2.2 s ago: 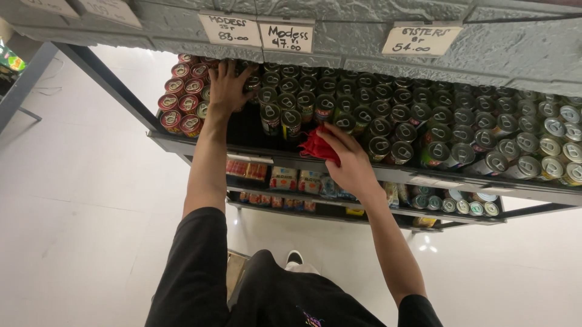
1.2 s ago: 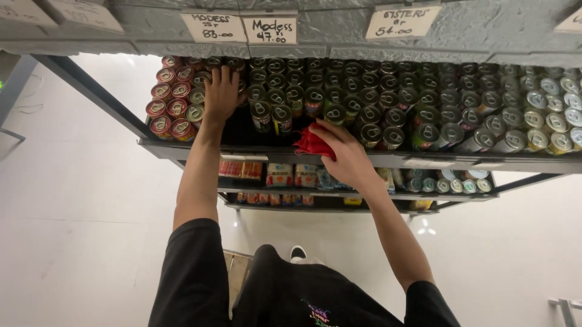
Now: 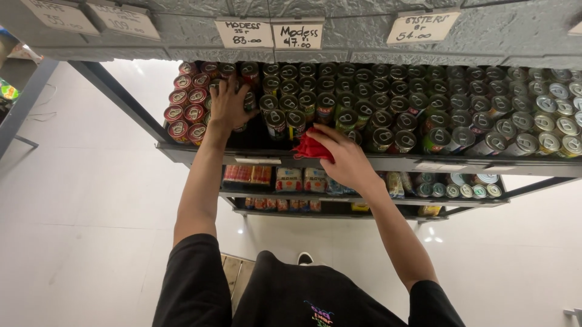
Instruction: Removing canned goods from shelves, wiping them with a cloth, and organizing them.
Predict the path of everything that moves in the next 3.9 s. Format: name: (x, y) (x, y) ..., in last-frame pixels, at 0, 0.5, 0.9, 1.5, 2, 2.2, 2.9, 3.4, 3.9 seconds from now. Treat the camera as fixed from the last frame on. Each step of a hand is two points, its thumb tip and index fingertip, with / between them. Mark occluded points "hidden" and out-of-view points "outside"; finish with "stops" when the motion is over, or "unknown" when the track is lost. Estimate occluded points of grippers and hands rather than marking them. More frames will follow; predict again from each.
red cloth: (311, 147) (311, 147) (309, 151) (308, 153) (303, 161) (302, 165) (189, 247) (195, 279) (219, 271)
pair of silver-topped cans: (236, 96) (237, 98) (238, 100) (238, 101) (240, 105) (237, 107) (152, 265) (164, 300) (213, 282)
left hand: (255, 111)/(245, 88) (253, 109)/(243, 88) (253, 111)/(242, 87) (250, 110)/(243, 90) (251, 110)/(244, 88) (252, 112)/(242, 89) (164, 255)/(140, 252) (169, 288)/(153, 292) (220, 276)/(206, 269)
right hand: (324, 158)/(308, 135) (323, 159)/(306, 135) (322, 162)/(305, 137) (321, 164)/(303, 139) (317, 173)/(297, 145) (316, 176)/(296, 150) (209, 248)/(175, 240) (211, 279)/(185, 277) (233, 274)/(212, 268)

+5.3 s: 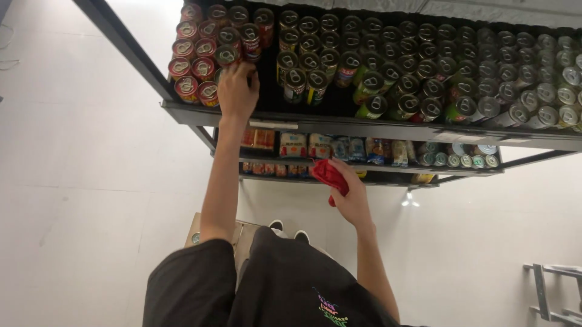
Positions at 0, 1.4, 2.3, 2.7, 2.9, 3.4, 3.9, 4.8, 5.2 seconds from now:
red cloth: (329, 176) (289, 208) (239, 249) (254, 251) (255, 253) (226, 240) (273, 180) (340, 160) (345, 162)
small silver-topped can: (227, 78) (147, 182) (164, 259) (178, 254) (184, 253) (176, 249) stops
red can with pull tab: (264, 25) (264, 25) (264, 25) (264, 25) (264, 25) (264, 25) (264, 25) (251, 3) (231, 2)
left hand: (254, 75)/(251, 68) (169, 181)/(133, 164) (174, 256)/(160, 253) (186, 253)/(175, 246) (192, 251)/(182, 246) (223, 243)/(227, 228) (235, 169)/(243, 152) outside (244, 1)/outside
right hand: (334, 189)/(327, 160) (300, 219)/(281, 196) (249, 256)/(234, 240) (266, 258)/(250, 243) (265, 260)/(250, 245) (236, 253)/(228, 229) (278, 193)/(274, 165) (339, 173)/(345, 149) (343, 175)/(349, 151)

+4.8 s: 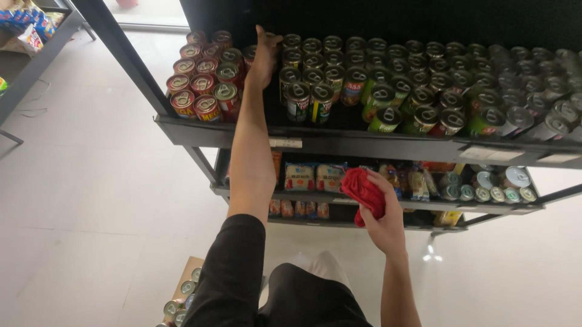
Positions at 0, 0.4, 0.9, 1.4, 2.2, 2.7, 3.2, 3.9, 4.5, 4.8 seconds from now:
red cloth: (363, 191) (368, 193) (357, 197) (220, 231) (222, 281) (240, 277) (137, 254) (91, 272) (180, 272) (230, 282)
can with red and green label: (212, 288) (212, 288) (212, 288) (212, 288) (212, 288) (211, 269) (114, 265) (82, 294) (180, 287) (232, 298)
red can with pull tab: (267, 45) (249, 47) (237, 57) stops
left hand: (257, 31)/(284, 35) (261, 43)/(261, 43) (272, 55)/(279, 62) (166, 229)/(176, 215) (214, 292)/(210, 288) (220, 279)/(214, 265) (93, 265)/(104, 245) (51, 269)/(84, 246) (154, 268)/(173, 255) (206, 270)/(221, 263)
right hand: (362, 207)/(368, 178) (367, 209)/(373, 180) (356, 214)/(361, 183) (231, 243)/(212, 217) (233, 289)/(214, 270) (248, 289)/(234, 264) (149, 261)/(127, 238) (98, 283)/(71, 270) (177, 276)/(166, 247) (230, 291)/(217, 270)

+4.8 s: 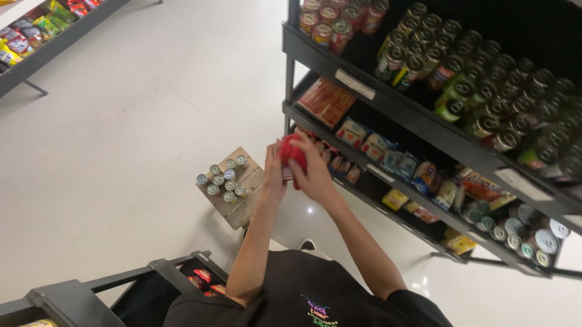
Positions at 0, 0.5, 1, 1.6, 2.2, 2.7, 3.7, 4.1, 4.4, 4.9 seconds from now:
red cloth: (293, 154) (317, 164) (327, 151) (315, 150) (314, 135) (305, 136) (320, 128) (333, 122) (337, 130) (323, 135)
can with red and green label: (286, 168) (309, 171) (317, 166) (309, 164) (306, 152) (298, 148) (309, 146) (318, 147) (320, 147) (311, 151)
left hand: (280, 139)/(288, 144) (295, 144)/(317, 145) (310, 130)/(321, 139) (305, 136)/(315, 139) (307, 130)/(314, 125) (298, 118)/(311, 123) (309, 118)/(314, 125) (317, 123)/(328, 127) (312, 127)/(325, 134) (312, 120)/(324, 129)
right hand: (289, 161)/(290, 140) (311, 175)/(312, 156) (322, 161)/(324, 144) (313, 160)/(314, 143) (309, 146)/(311, 127) (299, 148)/(306, 129) (315, 140)/(321, 120) (328, 128)/(337, 111) (328, 137)/(343, 121) (318, 146)/(329, 128)

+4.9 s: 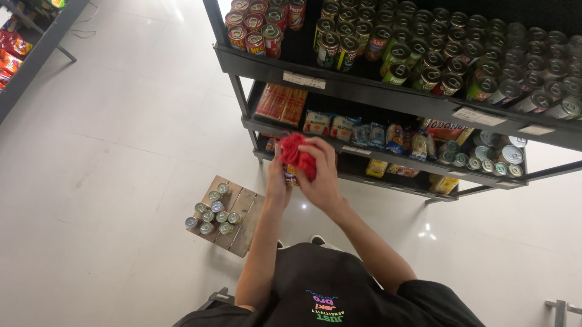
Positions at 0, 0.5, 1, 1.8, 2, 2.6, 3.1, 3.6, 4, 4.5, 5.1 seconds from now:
red cloth: (296, 153) (300, 149) (304, 147) (309, 154) (308, 155) (317, 162) (309, 167) (311, 163) (324, 158) (289, 153) (289, 164)
can with red and green label: (291, 173) (295, 166) (297, 168) (287, 154) (286, 158) (291, 187) (292, 182) (286, 171) (282, 155) (279, 157) (263, 148)
left hand: (279, 143)/(294, 146) (290, 146)/(300, 144) (301, 147)/(311, 144) (306, 158)/(290, 133) (303, 164)/(288, 136) (295, 192)/(303, 177) (311, 202)/(304, 180) (308, 184)/(296, 156) (292, 154)/(280, 134) (265, 143)/(284, 144) (253, 137)/(249, 146)
right hand: (296, 165)/(299, 146) (299, 157)/(301, 138) (300, 155)/(304, 136) (298, 159)/(300, 137) (299, 164)/(295, 146) (329, 170)/(310, 176) (325, 179)/(303, 176) (312, 178)/(301, 157) (320, 163)/(312, 145) (294, 166)/(284, 159) (288, 157)/(286, 150)

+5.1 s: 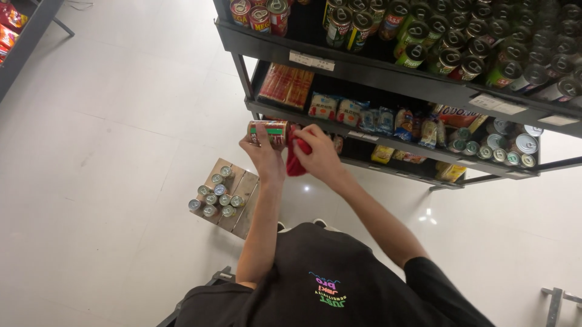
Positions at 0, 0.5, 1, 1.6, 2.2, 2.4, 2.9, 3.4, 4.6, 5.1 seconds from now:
red cloth: (296, 153) (317, 127) (301, 138) (331, 133) (352, 118) (364, 126) (370, 141) (369, 148) (379, 162) (381, 166)
can with red and green label: (269, 134) (282, 133) (284, 133) (310, 117) (318, 44) (325, 28) outside outside outside outside
left hand: (259, 123)/(254, 132) (265, 126)/(268, 127) (281, 129)/(277, 131) (329, 129)/(308, 98) (335, 56)/(308, 23) (340, 37)/(315, 5) (334, 11)/outside (318, 3)/outside (322, 28)/(319, 30) (325, 32)/(331, 2)
right hand: (295, 146)/(293, 137) (327, 113)/(324, 104) (304, 122)/(307, 136) (343, 103)/(341, 123) (361, 96)/(352, 102) (374, 107)/(364, 115) (379, 126)/(372, 127) (376, 134)/(368, 132) (386, 148)/(378, 150) (388, 154)/(380, 156)

